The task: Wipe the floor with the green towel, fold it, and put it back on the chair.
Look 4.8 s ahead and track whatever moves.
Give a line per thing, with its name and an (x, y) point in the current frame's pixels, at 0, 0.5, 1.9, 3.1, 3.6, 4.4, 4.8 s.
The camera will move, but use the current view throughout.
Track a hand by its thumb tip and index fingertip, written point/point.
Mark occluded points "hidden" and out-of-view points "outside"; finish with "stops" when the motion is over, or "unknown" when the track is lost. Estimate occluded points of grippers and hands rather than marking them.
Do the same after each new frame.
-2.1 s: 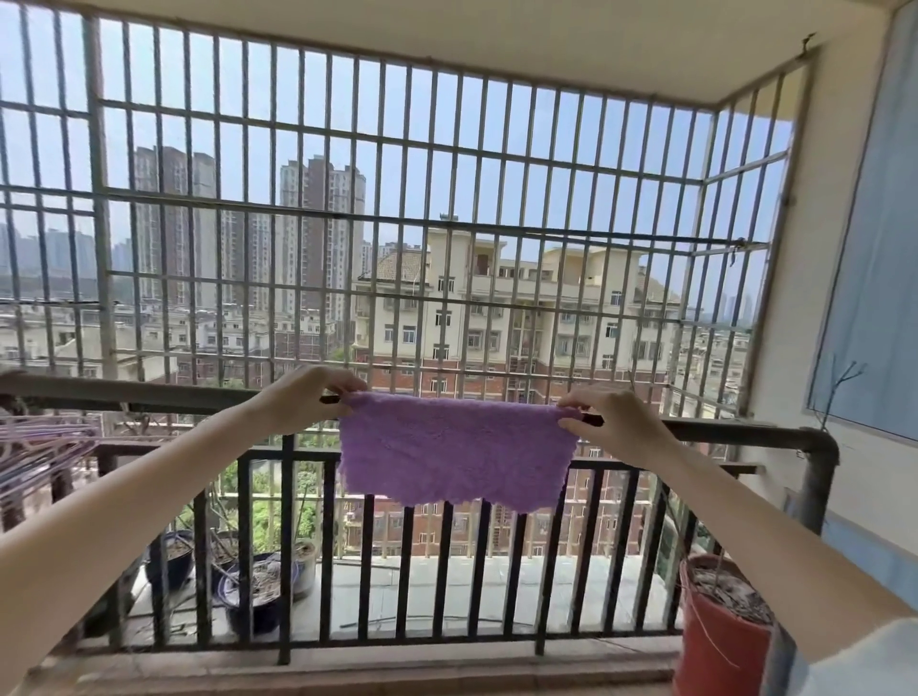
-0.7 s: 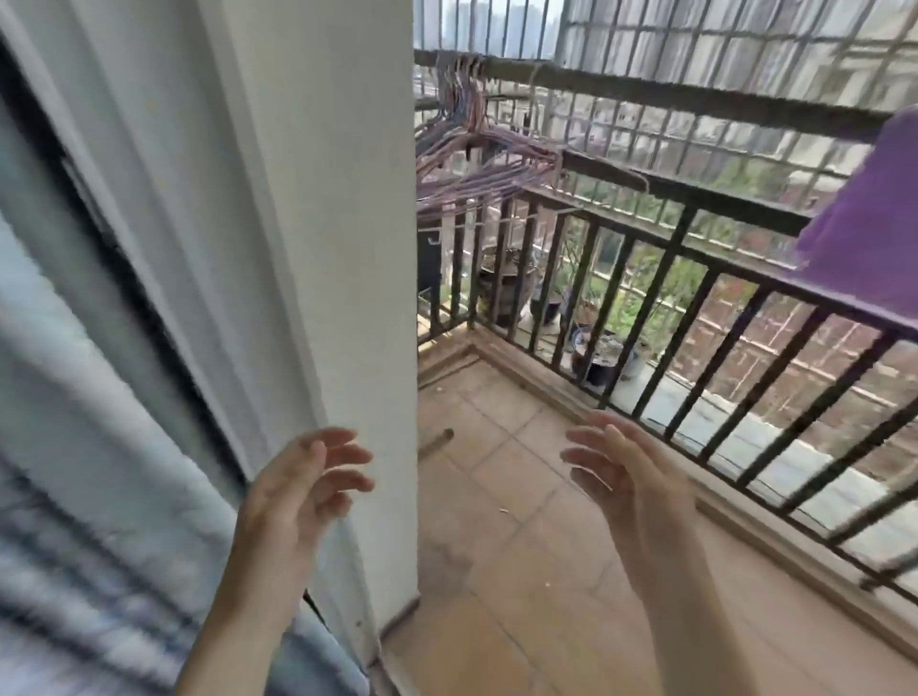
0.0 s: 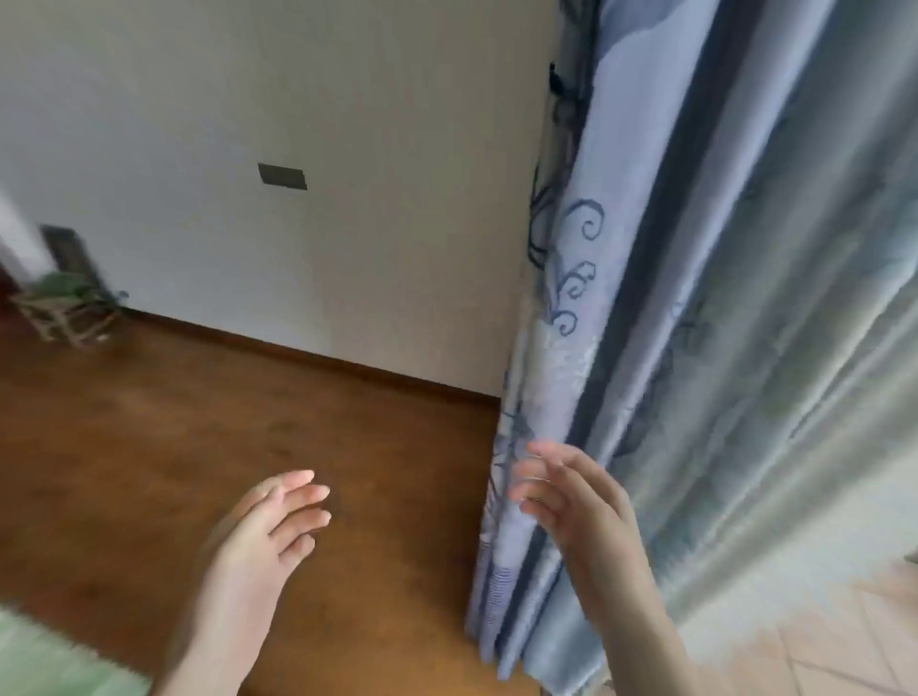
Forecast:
left hand: (280, 486)/(313, 474) (72, 357)/(104, 339) outside outside outside outside outside
right hand: (542, 460)/(521, 452) (326, 312)/(303, 307) (129, 169)/(117, 169) (84, 145)/(76, 145) (50, 129)/(42, 129) (16, 134)/(12, 135) outside

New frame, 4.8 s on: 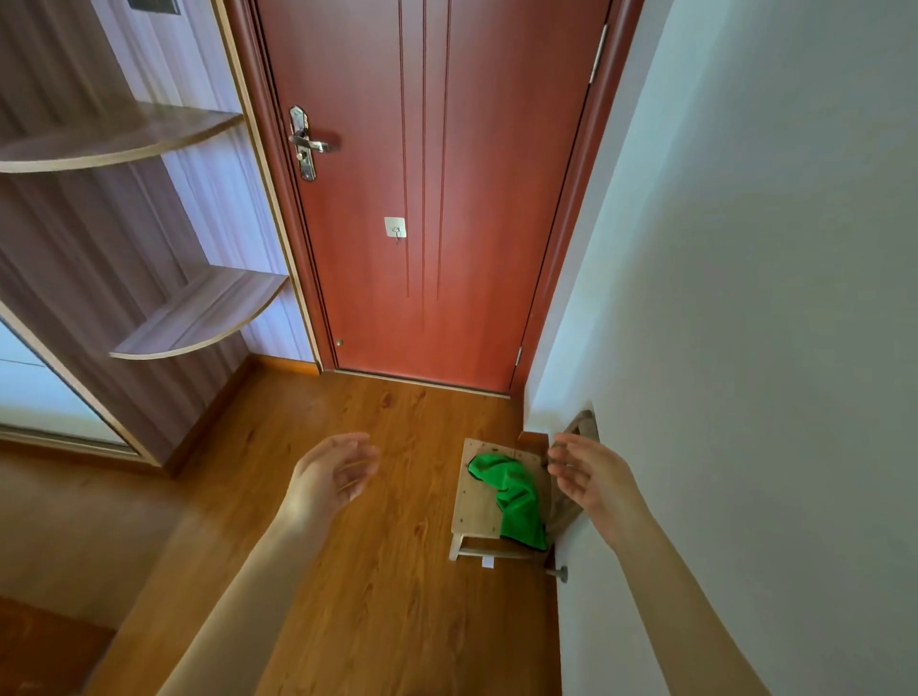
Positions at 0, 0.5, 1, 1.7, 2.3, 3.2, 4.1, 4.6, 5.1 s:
green towel with black trim: (514, 495) (514, 495) (514, 495) (479, 498) (367, 534) (285, 569) (296, 574) (296, 571) (283, 547)
left hand: (355, 441)/(372, 435) (432, 427)/(442, 422) (452, 477)/(457, 474) (454, 487)/(451, 465) (341, 527)/(333, 514) (221, 601)/(229, 591) (251, 620)/(246, 608) (287, 602)/(282, 603) (277, 571)/(269, 555)
right hand: (562, 442)/(552, 436) (539, 427)/(534, 426) (517, 489)/(527, 476) (476, 465)/(476, 470) (355, 517)/(353, 505) (323, 518)/(317, 509) (340, 540)/(330, 532) (316, 575)/(305, 566) (303, 549)/(289, 544)

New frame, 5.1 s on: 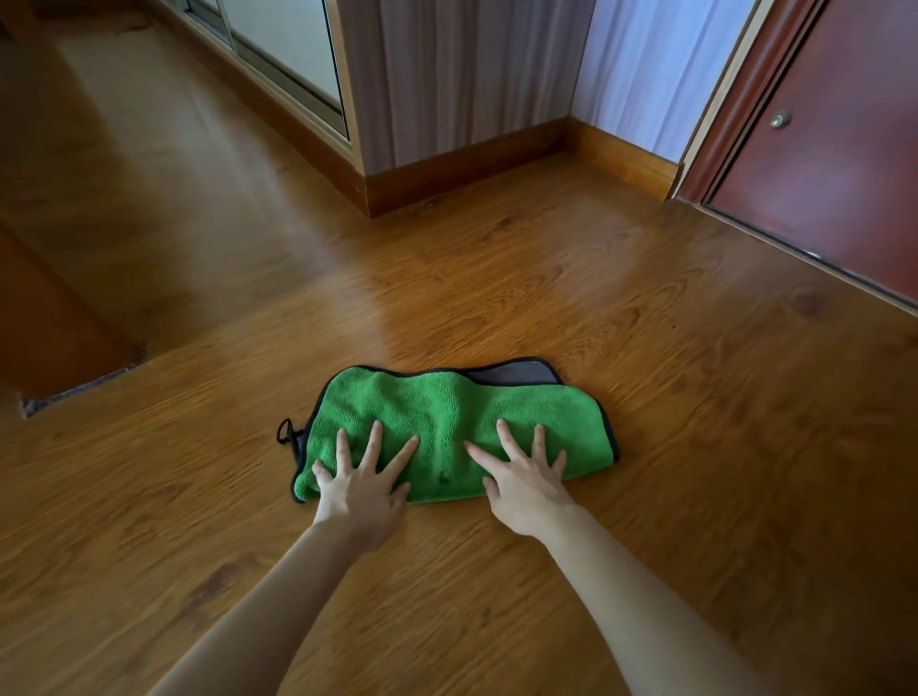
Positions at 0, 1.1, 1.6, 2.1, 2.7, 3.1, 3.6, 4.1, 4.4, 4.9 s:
green towel with black trim: (450, 433) (459, 483) (478, 631) (666, 643) (688, 678) outside outside (384, 599) (389, 495) (387, 378)
left hand: (411, 475)/(416, 429) (422, 548)/(429, 489) outside/(432, 667) outside/(609, 621) outside/(599, 649) outside outside (345, 671)/(339, 561) (367, 531)/(356, 466) (378, 402)/(370, 359)
right hand: (487, 473)/(465, 437) (491, 541)/(469, 498) outside/(488, 674) outside/(695, 655) outside/(715, 690) outside outside (428, 676)/(418, 589) (416, 558)/(406, 496) (397, 427)/(396, 392)

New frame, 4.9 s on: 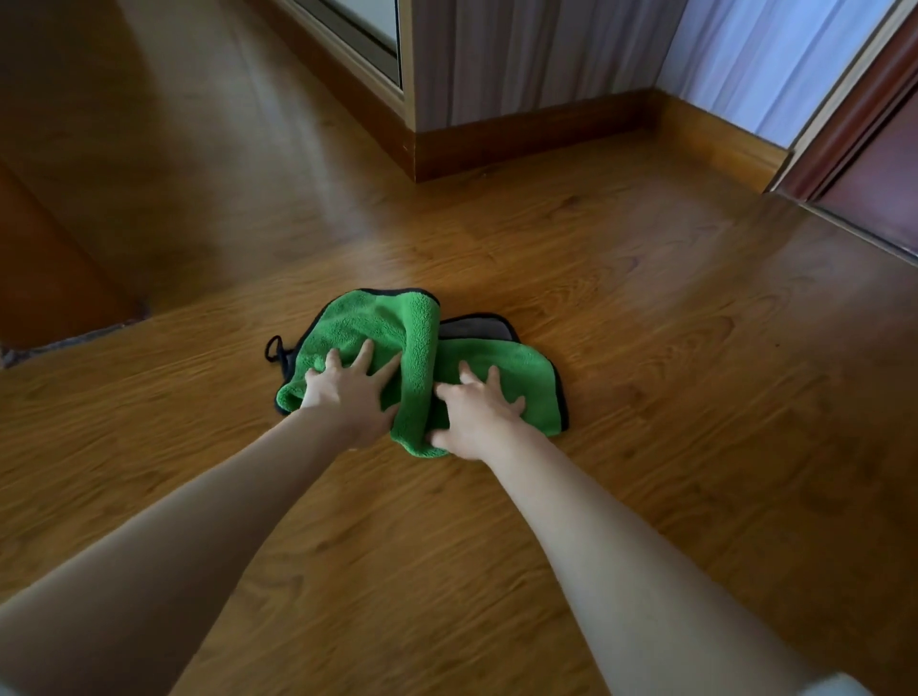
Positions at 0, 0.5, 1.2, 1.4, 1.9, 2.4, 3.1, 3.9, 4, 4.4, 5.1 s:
green towel with black trim: (422, 370) (426, 329) (444, 416) (448, 468) (448, 662) outside outside outside outside outside outside
left hand: (407, 398)/(403, 344) (411, 355)/(409, 307) (403, 451)/(402, 392) (381, 506)/(386, 441) outside/(360, 666) outside outside outside outside outside outside
right hand: (429, 432)/(430, 387) (431, 384)/(430, 348) (472, 472)/(472, 414) (500, 527)/(501, 463) outside/(513, 636) outside outside outside outside outside outside

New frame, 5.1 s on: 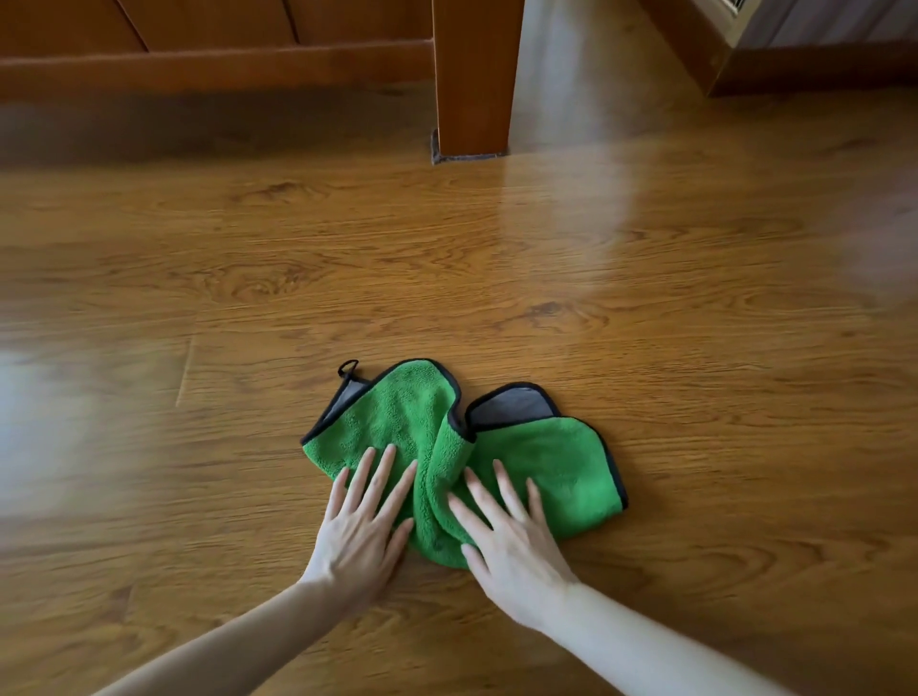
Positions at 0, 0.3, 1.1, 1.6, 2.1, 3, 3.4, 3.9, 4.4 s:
green towel with black trim: (459, 462) (441, 423) (464, 322) (458, 282) (455, 261) (307, 514) (447, 471) (448, 361) (421, 312)
left hand: (408, 506)/(409, 459) (391, 452)/(388, 415) (472, 345)/(436, 285) (466, 317)/(448, 266) (461, 294)/(447, 246) (320, 576)/(290, 544) (456, 535)/(447, 459) (452, 407)/(436, 344) (427, 356)/(412, 301)
right hand: (467, 550)/(459, 515) (434, 488)/(426, 440) (503, 374)/(511, 332) (487, 324)/(484, 290) (485, 307)/(475, 269) (384, 562)/(336, 543) (508, 553)/(481, 514) (484, 415)/(472, 375) (449, 360)/(441, 322)

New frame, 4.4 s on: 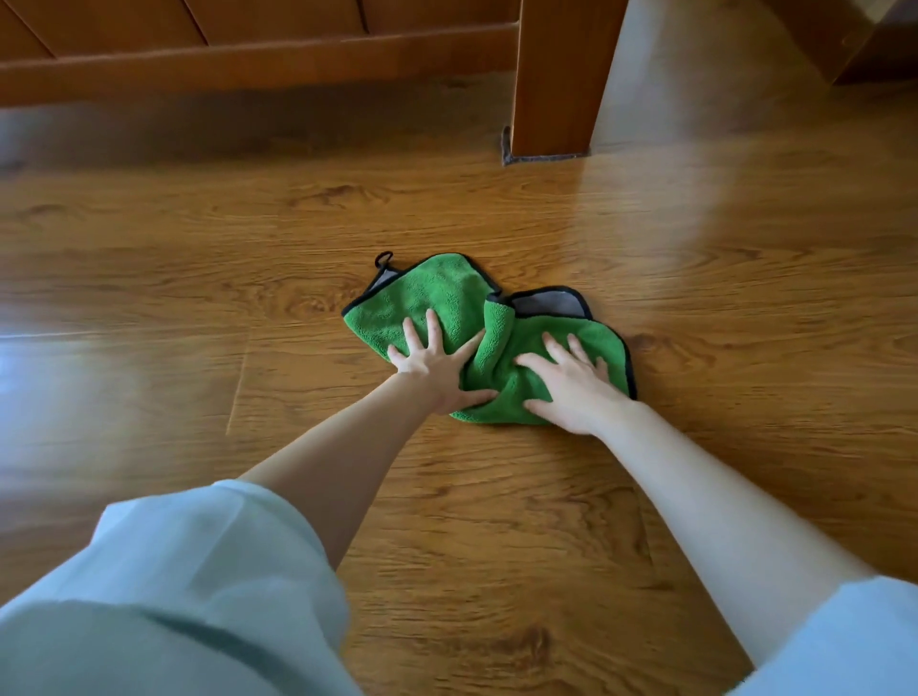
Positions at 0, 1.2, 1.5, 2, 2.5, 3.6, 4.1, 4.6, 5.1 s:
green towel with black trim: (491, 340) (481, 301) (451, 309) (212, 380) (302, 393) (483, 362) (453, 265) (449, 237) (460, 308)
left hand: (496, 392)/(479, 326) (476, 322)/(459, 269) (447, 329)/(420, 279) (238, 398)/(182, 365) (339, 433)/(295, 389) (439, 401)/(426, 334) (427, 294)/(411, 239) (420, 257)/(410, 204) (412, 337)/(399, 279)
right hand: (522, 399)/(513, 352) (595, 450)/(580, 405) (580, 412)/(566, 367) (561, 419)/(544, 376) (517, 421)/(494, 375) (480, 419)/(464, 356) (447, 312)/(438, 257) (441, 276)/(439, 225) (450, 366)/(461, 316)

